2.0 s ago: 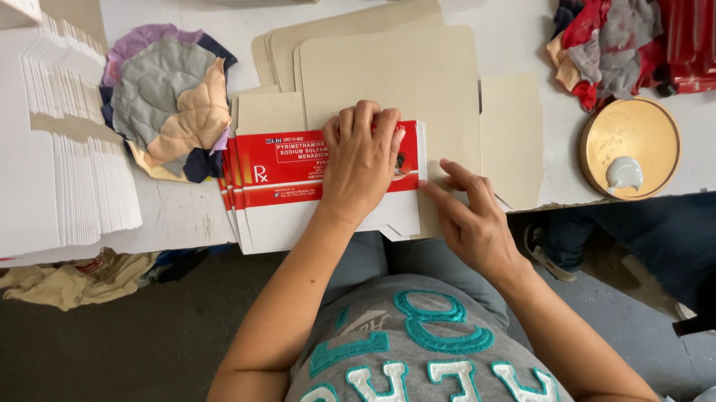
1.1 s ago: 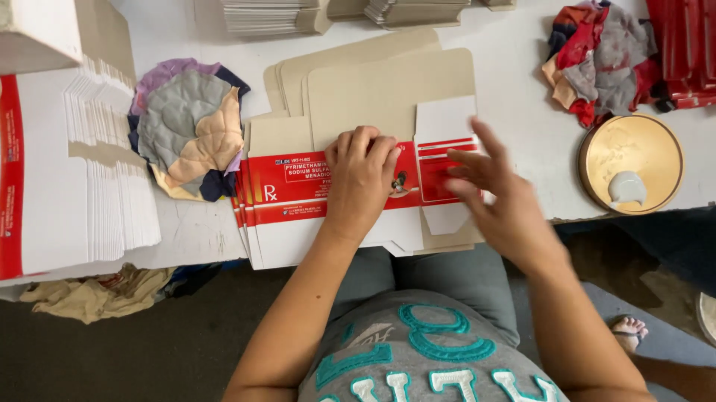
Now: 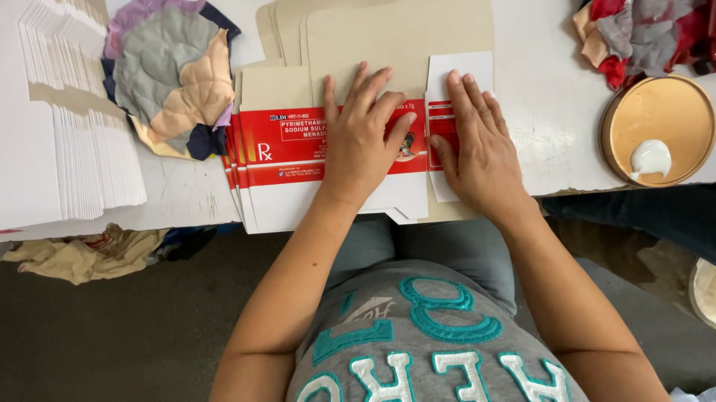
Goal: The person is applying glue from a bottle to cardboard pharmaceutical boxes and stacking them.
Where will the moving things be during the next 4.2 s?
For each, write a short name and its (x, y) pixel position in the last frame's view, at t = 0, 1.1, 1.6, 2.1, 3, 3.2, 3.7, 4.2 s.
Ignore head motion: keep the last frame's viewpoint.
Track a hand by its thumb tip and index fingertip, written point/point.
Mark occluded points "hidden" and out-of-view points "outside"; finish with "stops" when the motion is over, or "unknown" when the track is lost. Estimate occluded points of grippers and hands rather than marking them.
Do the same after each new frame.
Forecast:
red and white medicine carton: (369, 112) (375, 114) (375, 116) (391, 117) hidden hidden hidden hidden
red and white medicine carton: hidden hidden outside outside (398, 116) (397, 114) stops
left hand: (411, 117)/(401, 102) (443, 167)/(432, 107) (423, 137)/(424, 106) (454, 169)/(450, 96) (250, 110)/(247, 79) (263, 108)/(253, 71) (310, 127)/(280, 82) (416, 118)/(392, 89)
right hand: (434, 136)/(457, 78) (451, 132)/(461, 75) (450, 133)/(459, 74) outside (428, 188)/(458, 101) (426, 195)/(457, 96) (425, 196)/(459, 91) (427, 184)/(460, 88)

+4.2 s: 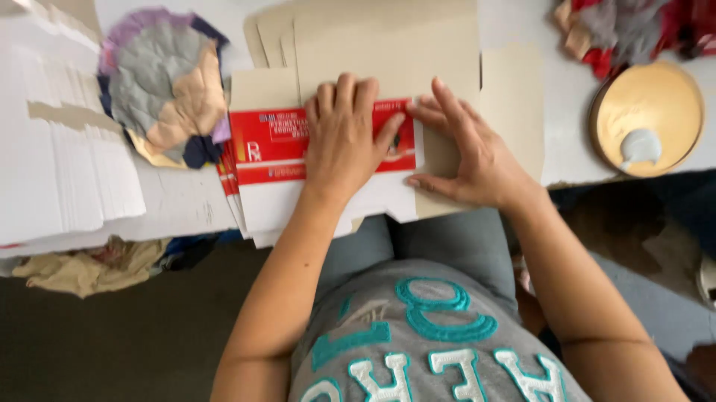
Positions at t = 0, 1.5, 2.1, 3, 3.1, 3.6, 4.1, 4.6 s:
left hand: (399, 117)/(373, 90) (399, 117)/(380, 98) (395, 121)/(382, 104) (402, 118)/(384, 100) (404, 118)/(385, 102) (399, 118)/(382, 100) stops
right hand: (413, 182)/(436, 84) (414, 214)/(421, 167) (520, 176)/(551, 140) (595, 186)/(624, 172) (581, 177)/(611, 165) (435, 131)/(420, 106) (441, 184)/(423, 168) (495, 164)/(505, 131)

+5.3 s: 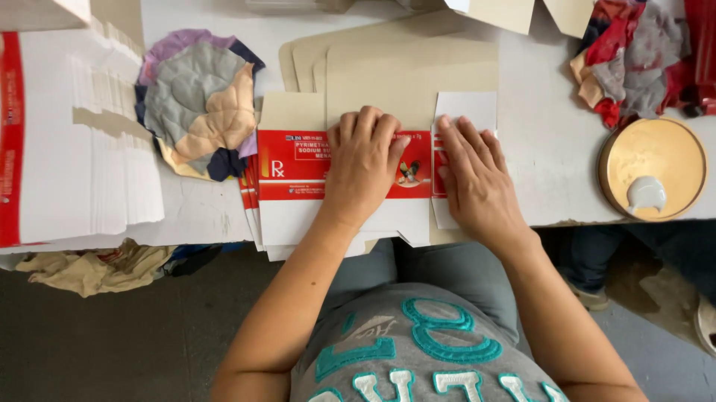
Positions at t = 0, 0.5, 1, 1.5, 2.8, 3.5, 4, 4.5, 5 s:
red and white medicine carton: (498, 11) hidden hidden hidden hidden hidden hidden (373, 142) (403, 146)
left hand: (408, 141)/(395, 130) (430, 158)/(393, 129) (430, 155)/(394, 129) (428, 154)/(393, 128) (317, 168)/(286, 125) (367, 173)/(366, 124) (439, 190)/(432, 123) (297, 155)/(282, 113) (301, 149)/(288, 114)
right hand: (446, 162)/(447, 117) (400, 214)/(452, 115) (401, 214)/(452, 114) (405, 232)/(449, 119) (405, 234)/(448, 112) (404, 239)/(445, 118) unknown

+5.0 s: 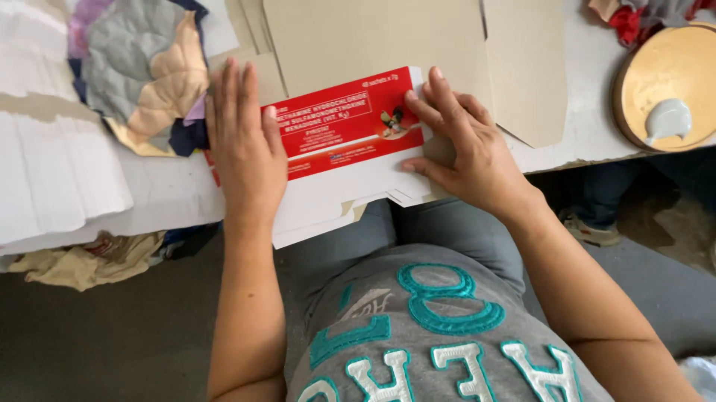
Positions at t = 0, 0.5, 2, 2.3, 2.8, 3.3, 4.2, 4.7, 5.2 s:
red and white medicine carton: (375, 87) (375, 89) (381, 89) (384, 94) (384, 100) (383, 101) (361, 101) (359, 105) (358, 98)
left hand: (267, 104)/(246, 62) (276, 94)/(244, 52) (405, 81)/(388, 69) (410, 87)/(394, 79) (405, 92)/(394, 79) (405, 90)/(390, 82) (396, 90)/(385, 82) (414, 108)/(383, 86) (416, 105)/(387, 77)
right hand: (403, 170)/(436, 73) (403, 169)/(431, 84) (614, 168)/(643, 152) (502, 143)/(513, 110) (446, 108)/(429, 81) (458, 173)/(435, 152) (468, 140)/(520, 55) (413, 163)/(450, 69) (400, 176)/(444, 65)

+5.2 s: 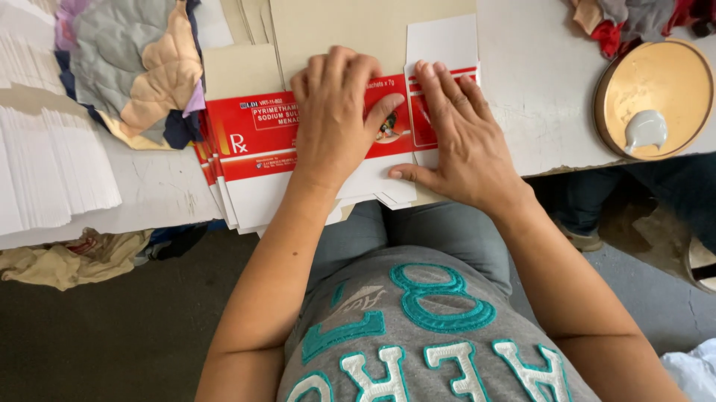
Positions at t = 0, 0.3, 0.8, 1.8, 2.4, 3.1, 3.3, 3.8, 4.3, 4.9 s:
left hand: (407, 103)/(378, 74) (425, 148)/(412, 70) (429, 163)/(410, 63) (209, 81)/(204, 47) (291, 97)/(239, 48) (371, 82)/(357, 56) (389, 88)/(370, 67) (393, 92)/(380, 74) stops
right hand: (391, 175)/(436, 64) (432, 121)/(456, 45) outside (402, 180)/(424, 68) (403, 172)/(426, 70) (406, 169)/(432, 48) (417, 141)/(441, 54) (414, 126)/(412, 75) (413, 130)/(415, 76) (417, 193)/(418, 147)

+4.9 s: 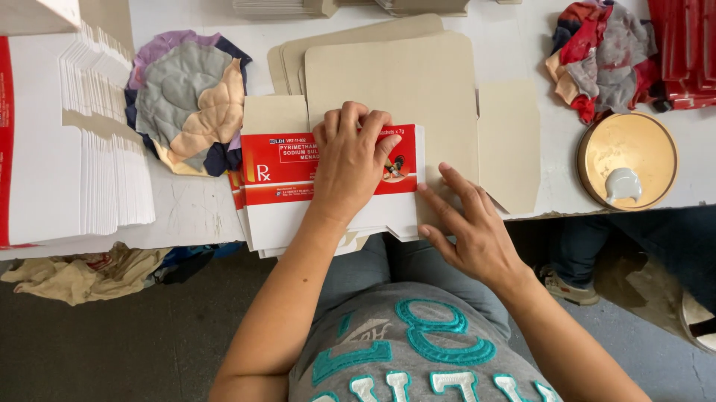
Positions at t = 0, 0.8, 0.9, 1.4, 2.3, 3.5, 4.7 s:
red and white medicine carton: (383, 140) (384, 136) (384, 134) (390, 139) (381, 140) (363, 139) (359, 134)
left hand: (399, 138)/(388, 124) (405, 138)/(390, 125) (405, 138)/(390, 124) (407, 137)/(395, 123) (401, 138)/(388, 123) (399, 139)/(384, 124) (409, 144)/(396, 108)
right hand: (421, 228)/(422, 186) (597, 217)/(631, 198) (591, 218)/(622, 199) (536, 191)/(555, 174) (445, 205)/(423, 184) (425, 163)/(433, 115) (390, 220)/(434, 105)

